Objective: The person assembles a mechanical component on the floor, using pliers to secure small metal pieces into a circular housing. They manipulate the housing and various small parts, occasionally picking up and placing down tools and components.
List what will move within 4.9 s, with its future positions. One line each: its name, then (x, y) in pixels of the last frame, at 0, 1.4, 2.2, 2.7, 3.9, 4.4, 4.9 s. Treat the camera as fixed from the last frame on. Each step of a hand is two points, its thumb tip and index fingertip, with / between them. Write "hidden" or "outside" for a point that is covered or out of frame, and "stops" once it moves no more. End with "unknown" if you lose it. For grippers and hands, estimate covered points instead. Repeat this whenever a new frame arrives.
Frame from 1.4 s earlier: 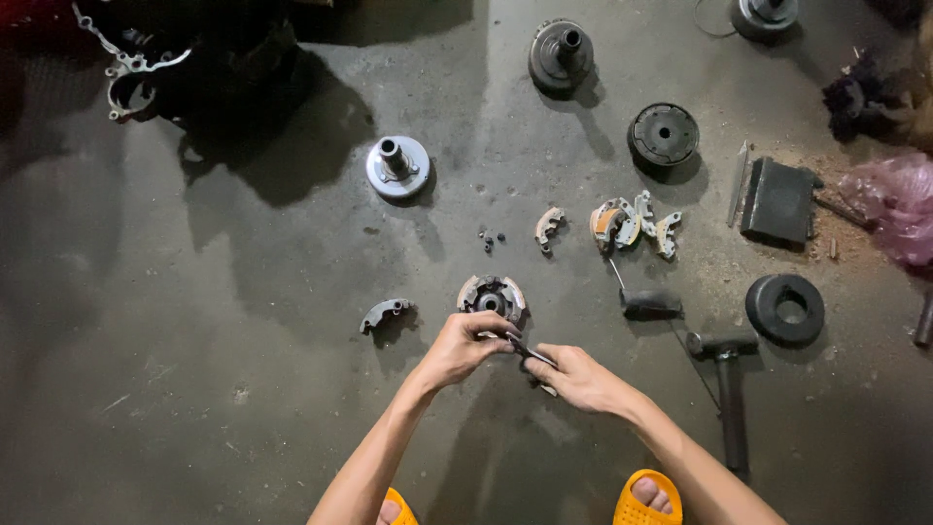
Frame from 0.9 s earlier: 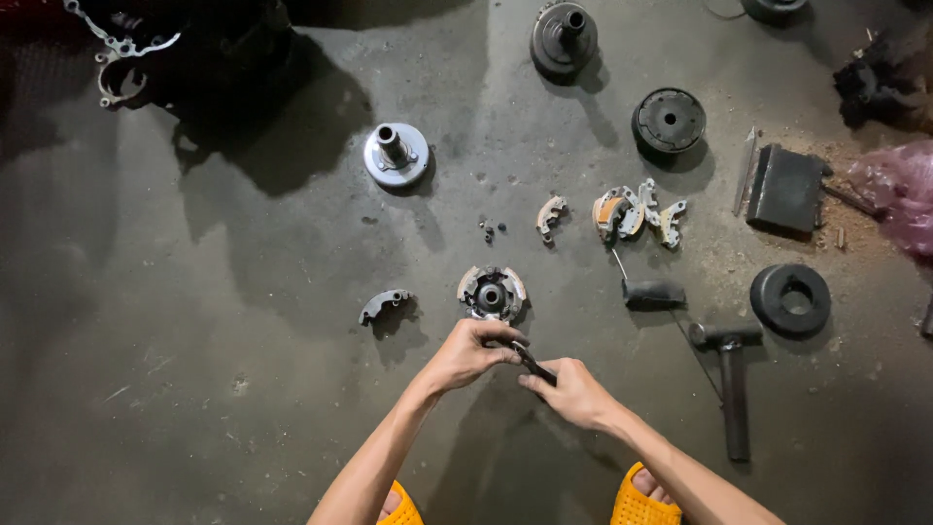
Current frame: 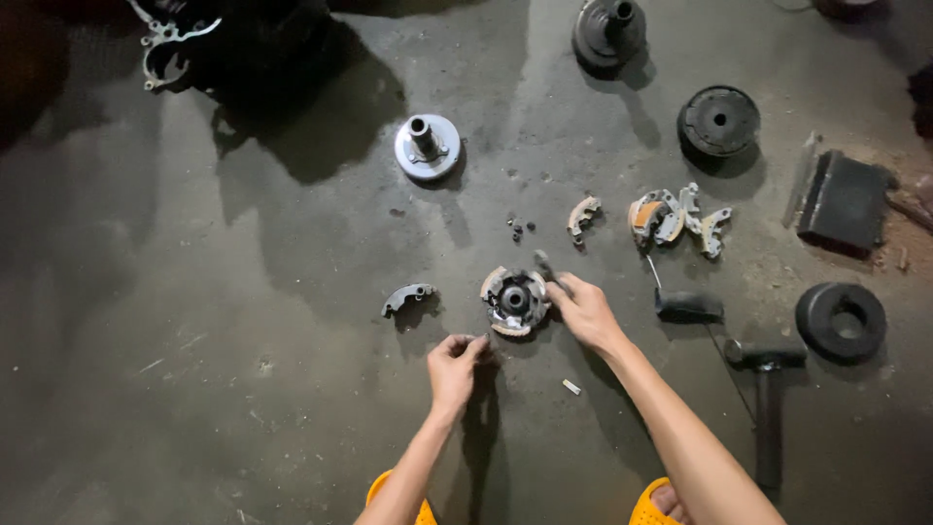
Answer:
round clutch assembly with shoes: (515, 300) (520, 297) (522, 301) (527, 299) (522, 297) (526, 295) (534, 306)
black-handled pliers: (551, 273) (564, 331) (565, 306) (567, 323) (558, 331) (565, 325) (610, 347)
left hand: (487, 343)/(481, 342) (525, 319)/(524, 319) (529, 324)/(528, 318) (549, 338)/(554, 328) (527, 318)/(526, 317) (530, 319)/(531, 315) (528, 335)/(523, 315)
right hand: (547, 286)/(549, 303) (559, 341)/(551, 360) (571, 319)/(571, 346) (552, 335)/(562, 345) (559, 342)/(551, 356) (572, 336)/(558, 337) (644, 352)/(654, 344)

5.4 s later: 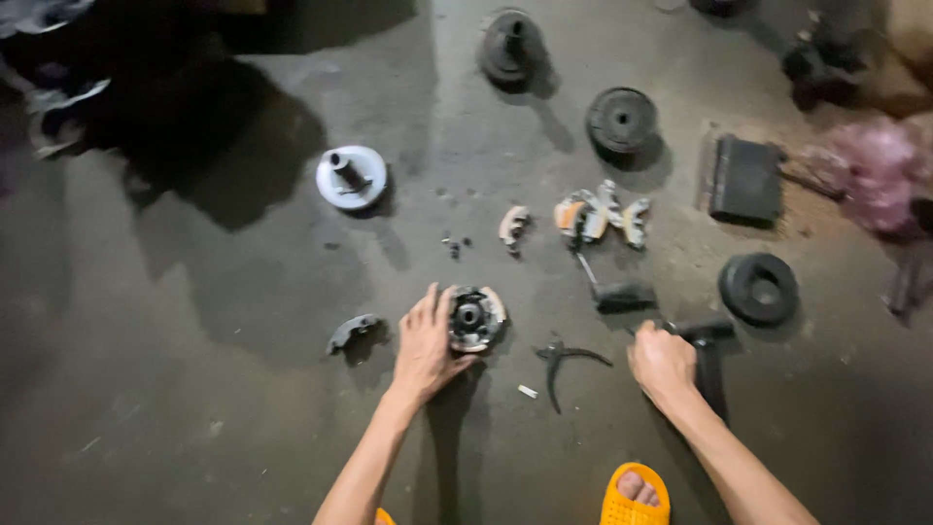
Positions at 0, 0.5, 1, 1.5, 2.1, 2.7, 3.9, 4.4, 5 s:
round clutch assembly with shoes: (471, 318) (462, 343) (455, 342) (461, 342) (459, 343) (467, 346) (476, 338) stops
long thin metal rod: (641, 334) (497, 345) (459, 336) (456, 352) hidden hidden hidden (484, 332) (476, 336)
left hand: (468, 360)/(449, 288) (471, 379)/(431, 315) (454, 358)/(430, 323) (454, 352)/(436, 327) (457, 348)/(442, 340) (466, 343)/(451, 337) (469, 343)/(451, 313) stops
right hand: (637, 351)/(649, 335) (511, 349)/(521, 349) (476, 337)/(486, 332) (475, 358)/(477, 355) (467, 353)/(469, 347) (459, 336)/(467, 331) (488, 335)/(503, 336) stops

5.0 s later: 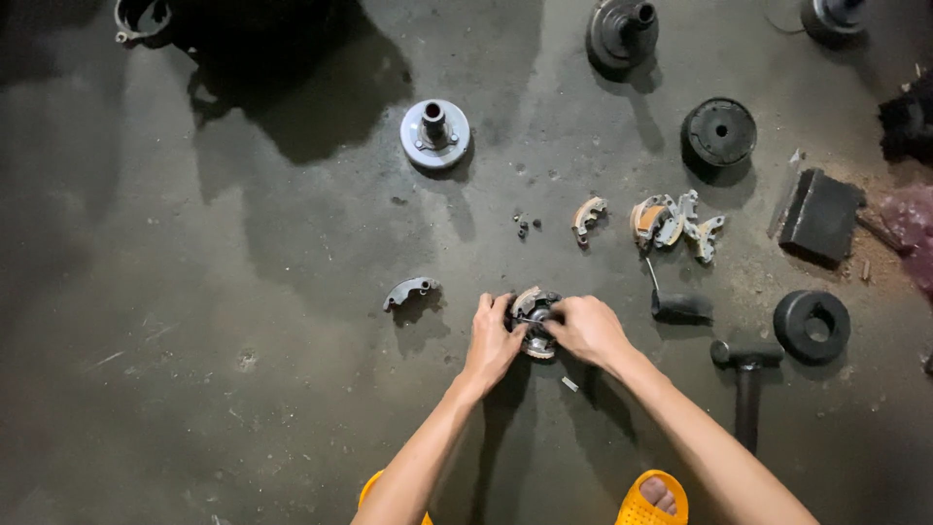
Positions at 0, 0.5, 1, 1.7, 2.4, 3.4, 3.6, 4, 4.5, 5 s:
long thin metal rod: (545, 324) (538, 333) (571, 334) (623, 336) (585, 307) (537, 326) (532, 326) (534, 325) (585, 343) (637, 363)
left hand: (524, 328)/(514, 299) (524, 327)/(517, 311) (518, 321)/(517, 317) (534, 353)/(567, 308) (522, 339)/(505, 310) (521, 320)/(508, 296) (518, 322)/(507, 293) (517, 319)/(510, 304) stops
right hand: (550, 327)/(556, 326) (542, 340)/(540, 340) (530, 320)/(536, 331) (633, 350)/(634, 333) (552, 313)/(564, 314) (545, 334)/(545, 332) (540, 333)/(535, 329) (536, 329)/(536, 327) (527, 318)/(530, 316) (571, 314)/(563, 310)

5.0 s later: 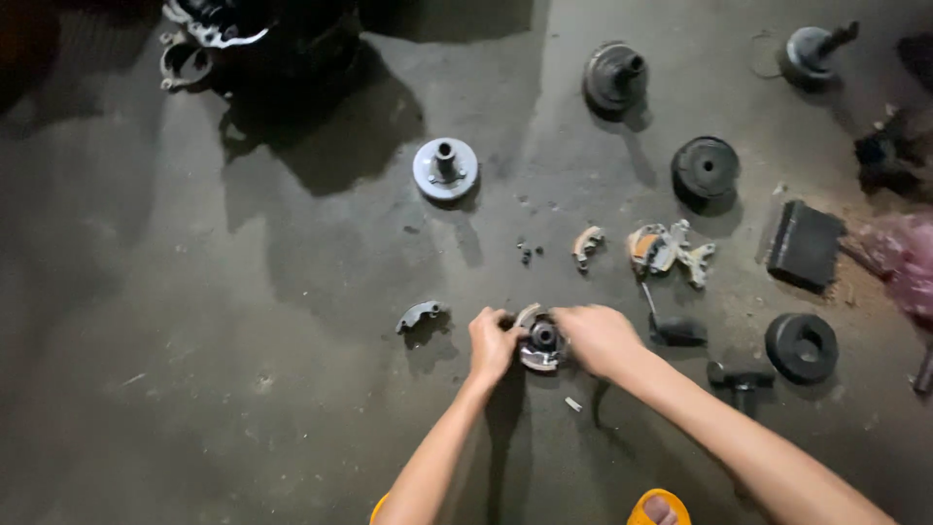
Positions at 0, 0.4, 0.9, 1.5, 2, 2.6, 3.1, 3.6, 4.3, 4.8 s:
round clutch assembly with shoes: (541, 338) (550, 331) (523, 310) (526, 310) (526, 311) (523, 299) (523, 296) (529, 296) (542, 329) (514, 333)
black-handled pliers: (614, 371) (617, 372) (618, 372) (598, 303) (588, 299) (584, 291) (607, 281) (621, 299) (617, 343) (605, 333)
long thin metal rod: (644, 378) (688, 393) stops
left hand: (526, 334)/(515, 325) (547, 363)/(537, 296) (540, 335)/(519, 276) (538, 342)/(517, 276) (537, 346)/(528, 282) (541, 326)/(509, 272) (529, 342)/(526, 266) (541, 326)/(520, 264) (551, 360)/(549, 290) (522, 362)/(526, 301)
right hand: (575, 330)/(568, 326) (595, 388)/(633, 347) (618, 393)/(617, 363) (581, 300)/(576, 298) (579, 301)/(571, 302) (575, 288)/(568, 289) (598, 275)/(585, 275) (605, 305)/(609, 321) (614, 374)/(612, 354) (667, 340)/(683, 323)

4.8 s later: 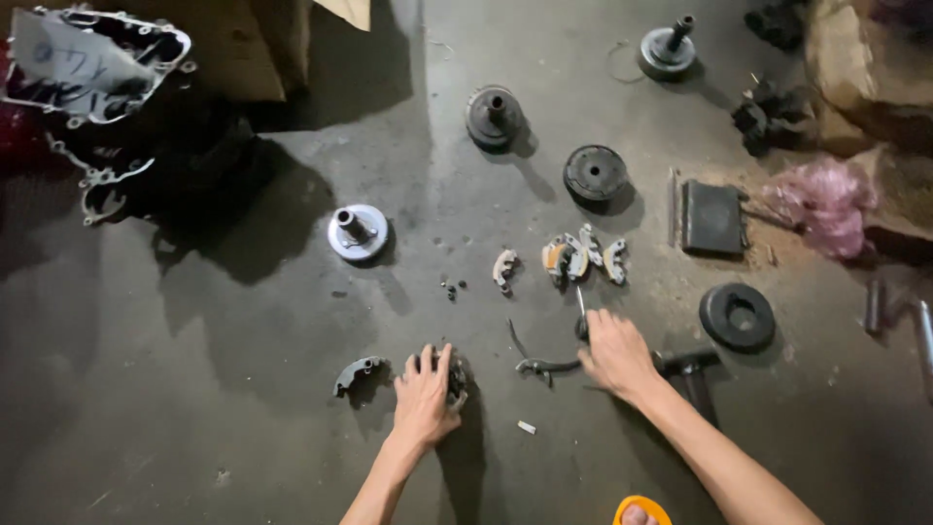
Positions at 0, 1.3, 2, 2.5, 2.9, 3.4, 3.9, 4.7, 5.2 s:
round clutch assembly with shoes: (442, 381) (471, 408) (458, 391) (434, 359) (440, 381) (447, 388) (463, 409) (442, 401) (449, 431)
awl with thick black handle: (595, 328) (548, 402) (552, 392) (570, 402) (535, 393) (523, 394) (537, 404) (570, 390) (570, 402)
left hand: (458, 407)/(445, 347) (476, 452)/(477, 362) (464, 437)/(464, 357) (469, 383)/(418, 327) (457, 408)/(423, 336) (459, 428)/(437, 344) (466, 453)/(462, 360) (457, 443)/(438, 357) (462, 486)/(446, 378)
right hand: (586, 348)/(594, 328) (520, 387)/(512, 393) (528, 409)/(524, 380) (553, 413)/(543, 384) (515, 395)/(503, 378) (499, 396)/(491, 392) (513, 394)/(511, 406) (548, 398)/(541, 380) (549, 412)/(546, 382)

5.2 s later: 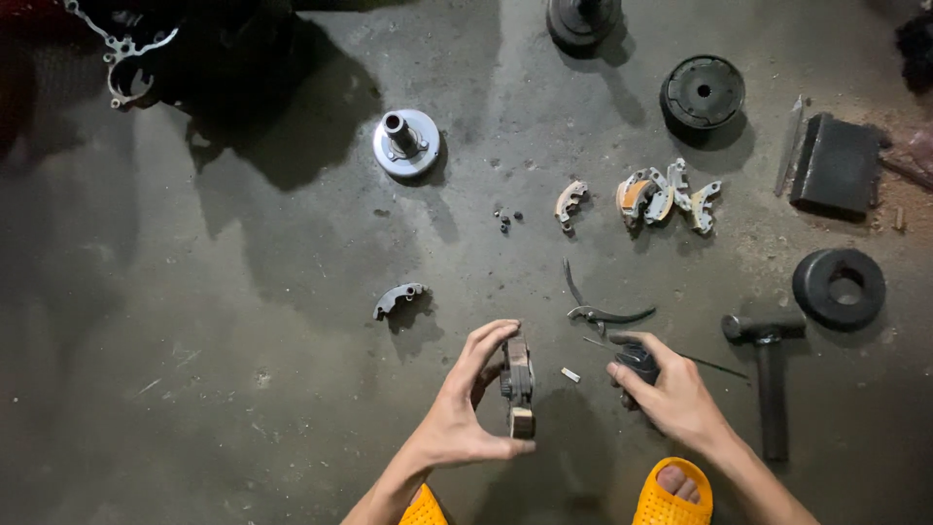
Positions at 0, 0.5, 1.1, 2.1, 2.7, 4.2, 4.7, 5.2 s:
round clutch assembly with shoes: (518, 384) (515, 344) (486, 297) (528, 353) (483, 308) (502, 275) stops
awl with thick black handle: (634, 363) (623, 365) (609, 372) (604, 362) (667, 294) (673, 299) stops
flat metal file: (789, 147) (789, 147) (789, 147) (789, 147) (789, 147) (789, 147) (789, 147) (773, 196)
left hand: (527, 443)/(520, 327) (506, 387)/(523, 303) (508, 314)/(478, 260) (514, 401)/(545, 316) (485, 345)/(494, 277) (506, 304)/(474, 255) unknown
right hand: (616, 374)/(616, 341) (604, 380)/(604, 351) (596, 383)/(584, 354) (583, 358)/(582, 367) (656, 309)/(662, 254) (810, 234)/(810, 233) (800, 162)/(807, 169) (787, 209)/(782, 218)

